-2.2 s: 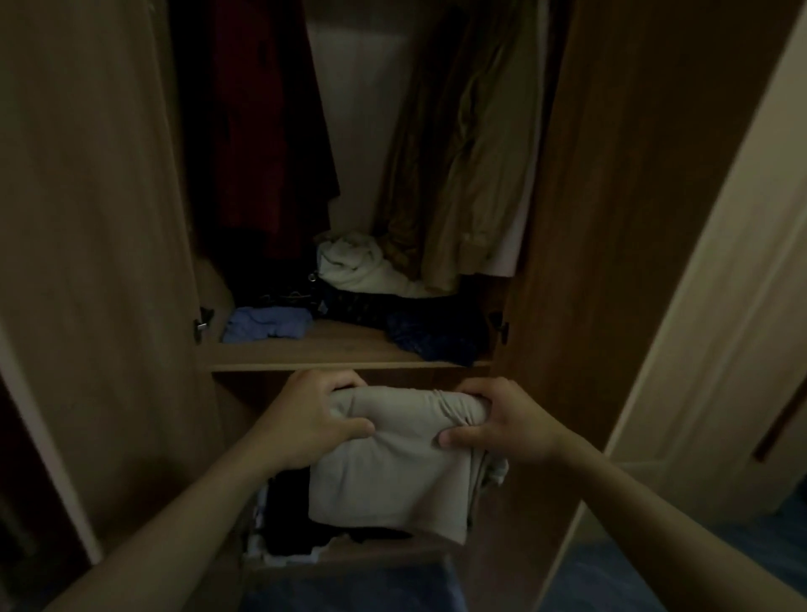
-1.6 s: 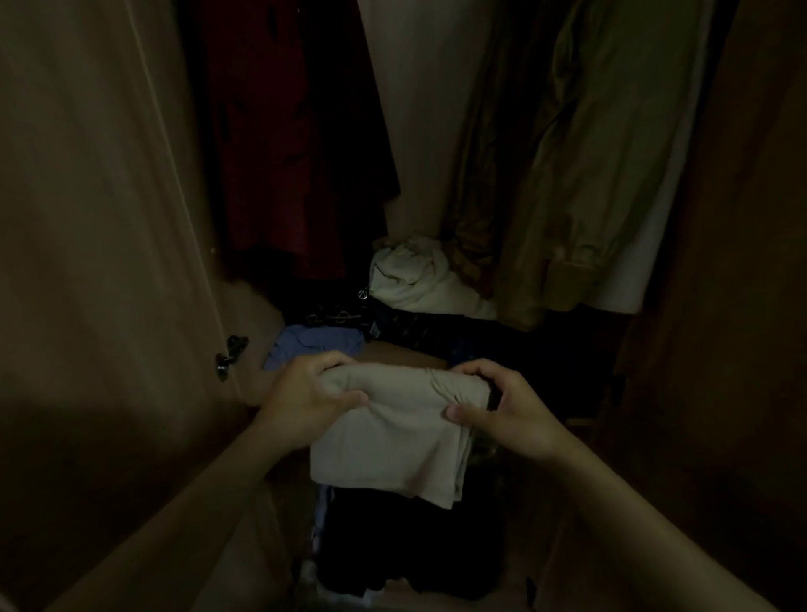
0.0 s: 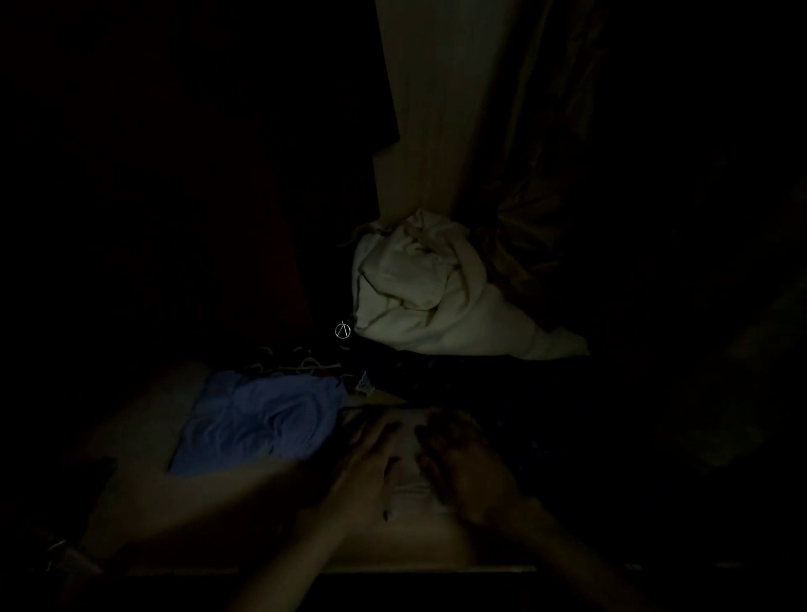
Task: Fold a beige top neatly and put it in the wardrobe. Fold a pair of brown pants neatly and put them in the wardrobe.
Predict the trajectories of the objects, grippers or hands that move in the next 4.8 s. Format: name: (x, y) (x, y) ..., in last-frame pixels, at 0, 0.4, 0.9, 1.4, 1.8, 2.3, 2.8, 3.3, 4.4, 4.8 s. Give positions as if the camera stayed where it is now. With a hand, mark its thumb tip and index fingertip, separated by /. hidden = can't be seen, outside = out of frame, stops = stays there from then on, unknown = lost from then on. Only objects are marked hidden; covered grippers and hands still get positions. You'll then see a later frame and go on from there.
left hand: (385, 481)/(369, 471) (399, 462)/(393, 419) (468, 493)/(462, 477) outside unknown
right hand: (421, 450)/(418, 434) (435, 467)/(430, 437) (513, 534)/(522, 494) outside unknown

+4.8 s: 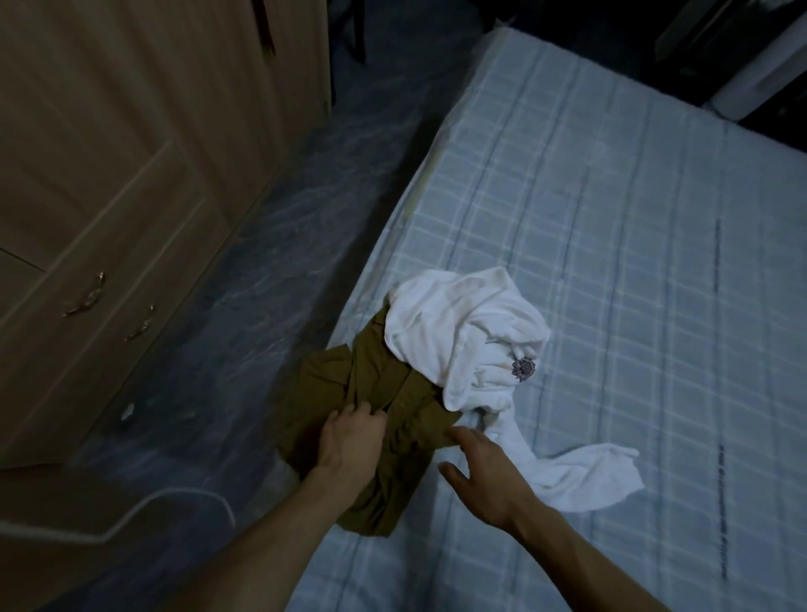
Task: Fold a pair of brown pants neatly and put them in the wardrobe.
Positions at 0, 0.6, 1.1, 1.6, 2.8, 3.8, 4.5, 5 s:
olive-brown pants: (372, 414) (419, 586) hidden hidden hidden hidden hidden hidden
left hand: (366, 432)/(375, 426) (499, 533)/(520, 532) unknown
right hand: (440, 462)/(443, 432) (523, 548)/(533, 465) unknown

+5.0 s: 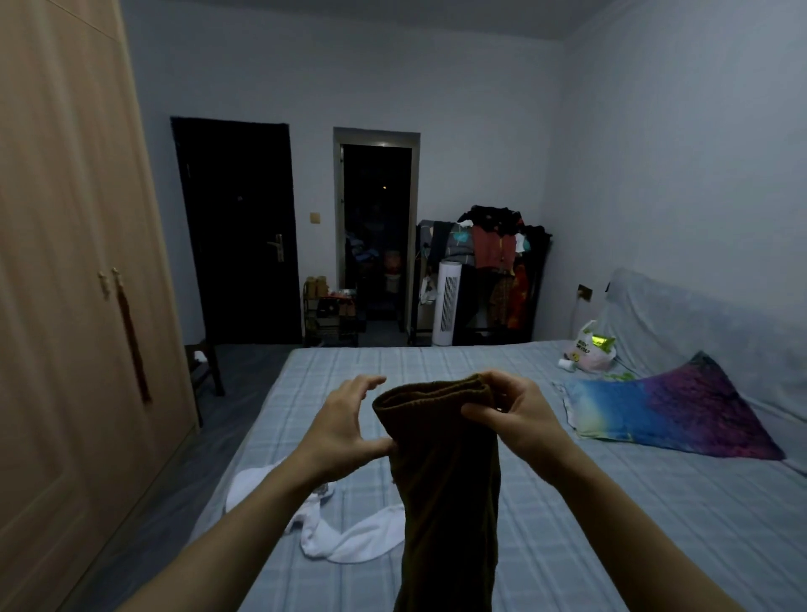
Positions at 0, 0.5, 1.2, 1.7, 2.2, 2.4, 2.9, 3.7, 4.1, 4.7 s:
olive-brown pants: (446, 505) (480, 483) (716, 375) outside (516, 363) (479, 349) (443, 241) (470, 602) (462, 610) (433, 584)
left hand: (401, 445)/(386, 376) (442, 382)/(445, 354) (582, 221)/(565, 179) (620, 259)/(596, 222) (476, 308)/(478, 297) (456, 298)/(457, 293) (435, 192)/(429, 180) (455, 607)/(452, 586) outside/(440, 599) (411, 524)/(407, 516)
right hand: (465, 409)/(461, 393) (532, 360)/(533, 347) (695, 259)/(691, 210) (779, 269)/(753, 218) (554, 312)/(548, 297) (505, 301)/(504, 293) (484, 198)/(489, 185) outside/(538, 595) outside/(524, 601) (464, 524)/(467, 520)

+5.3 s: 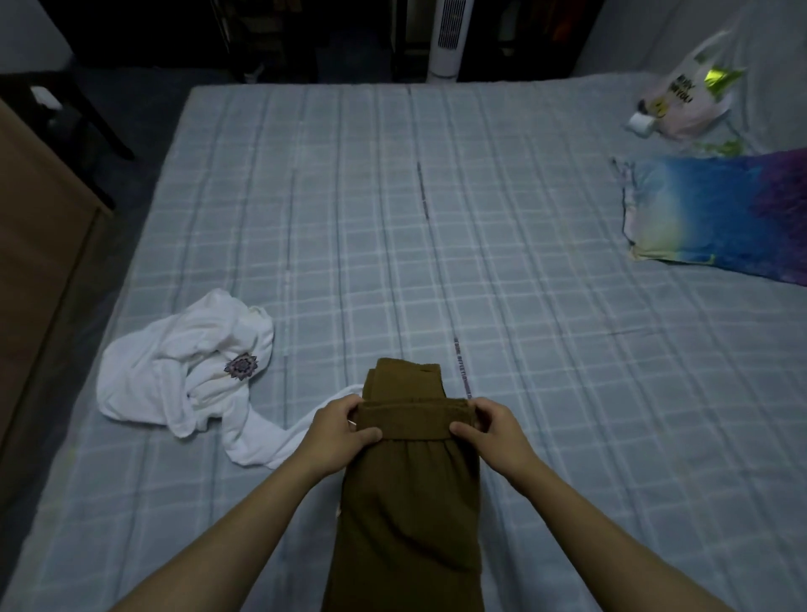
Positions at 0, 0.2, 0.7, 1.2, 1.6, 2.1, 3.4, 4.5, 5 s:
olive-brown pants: (410, 505) (408, 486) (407, 465) (407, 481) (407, 481) (407, 481) (407, 481) (404, 468) (407, 405)
left hand: (381, 431)/(378, 419) (385, 398)/(382, 386) (376, 358)/(359, 339) (403, 408)/(395, 378) (403, 414)/(396, 381) (400, 415)/(393, 383) (389, 575)/(385, 529) (355, 520)/(358, 516) (364, 361)/(361, 361)
right hand: (450, 426)/(453, 417) (445, 395)/(447, 389) (436, 372)/(445, 358) (410, 401)/(422, 370) (411, 408)/(422, 374) (412, 407)/(423, 376) (411, 564)/(421, 519) (457, 517)/(455, 517) (452, 367)/(457, 365)

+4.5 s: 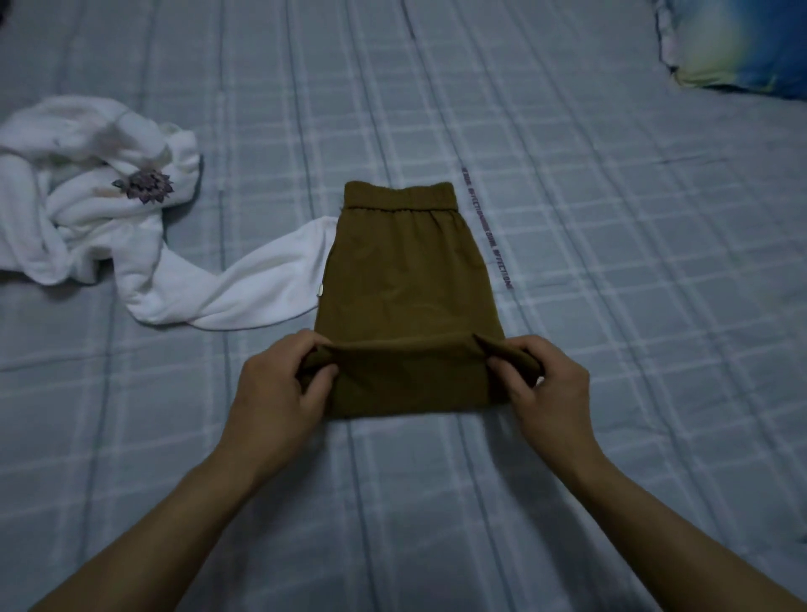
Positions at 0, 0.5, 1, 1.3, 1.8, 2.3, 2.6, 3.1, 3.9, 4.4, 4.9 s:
olive-brown pants: (407, 309) (404, 233) (394, 246) (394, 246) (393, 241) (392, 327) (394, 344) (404, 307) (399, 306) (402, 289) (322, 220)
left hand: (335, 368)/(340, 358) (335, 158)/(330, 157) (382, 225)/(370, 193) (383, 221)/(372, 190) (353, 306)/(360, 276) (345, 426)/(355, 399) (335, 413)/(350, 388) (340, 274)/(336, 249) (384, 361)/(376, 278) (358, 319)/(362, 288) (158, 281)/(188, 220)
right hand: (495, 358)/(494, 355) (470, 165)/(477, 165) (403, 231)/(412, 192) (404, 227)/(412, 187) (457, 297)/(443, 265) (481, 400)/(464, 377) (489, 404)/(470, 386) (472, 263)/(469, 236) (432, 353)/(428, 287) (445, 321)/(435, 280) (426, 259)/(385, 202)

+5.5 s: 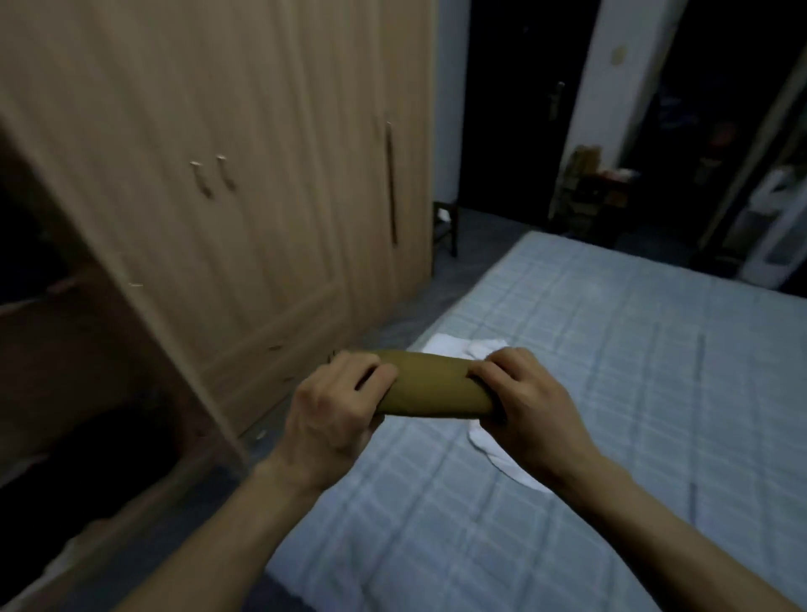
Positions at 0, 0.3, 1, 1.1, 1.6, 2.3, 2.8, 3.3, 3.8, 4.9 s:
olive-brown pants: (429, 385) (179, 383) outside outside outside outside outside outside outside outside
left hand: (375, 405)/(387, 372) (84, 454)/(89, 385) outside outside outside outside outside outside outside outside
right hand: (490, 410)/(474, 378) (272, 393)/(249, 354) outside outside outside outside outside outside outside outside

